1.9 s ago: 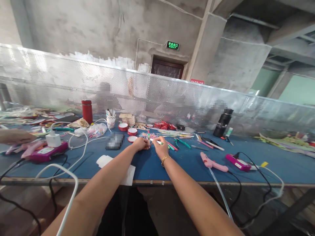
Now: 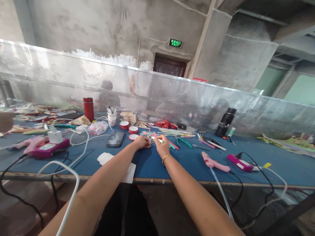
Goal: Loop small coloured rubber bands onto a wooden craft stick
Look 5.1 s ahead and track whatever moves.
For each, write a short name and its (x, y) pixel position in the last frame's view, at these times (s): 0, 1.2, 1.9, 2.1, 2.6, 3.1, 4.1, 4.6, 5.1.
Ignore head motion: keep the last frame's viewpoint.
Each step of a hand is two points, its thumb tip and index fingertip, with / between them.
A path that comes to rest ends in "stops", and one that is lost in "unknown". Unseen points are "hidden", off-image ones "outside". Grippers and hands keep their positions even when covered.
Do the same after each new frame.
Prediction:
left hand: (154, 146)/(150, 144) (154, 145)/(150, 144) (156, 138)/(152, 140) (156, 142)/(152, 142) (157, 143)/(153, 144) (155, 141)/(155, 143) (154, 144)/(151, 146) stops
right hand: (156, 138)/(156, 139) (156, 137)/(156, 140) (155, 136)/(158, 135) (155, 136)/(157, 135) (153, 137)/(157, 135) (154, 136)/(157, 134) (163, 133)/(159, 135) (159, 139)/(159, 141) (157, 139)/(157, 141)

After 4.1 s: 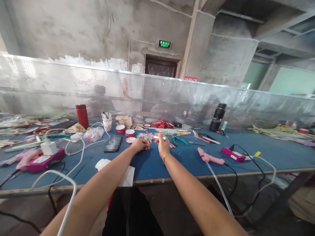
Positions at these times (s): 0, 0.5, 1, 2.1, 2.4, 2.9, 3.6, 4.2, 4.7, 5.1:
right hand: (159, 134)/(156, 136) (156, 140)/(156, 142) stops

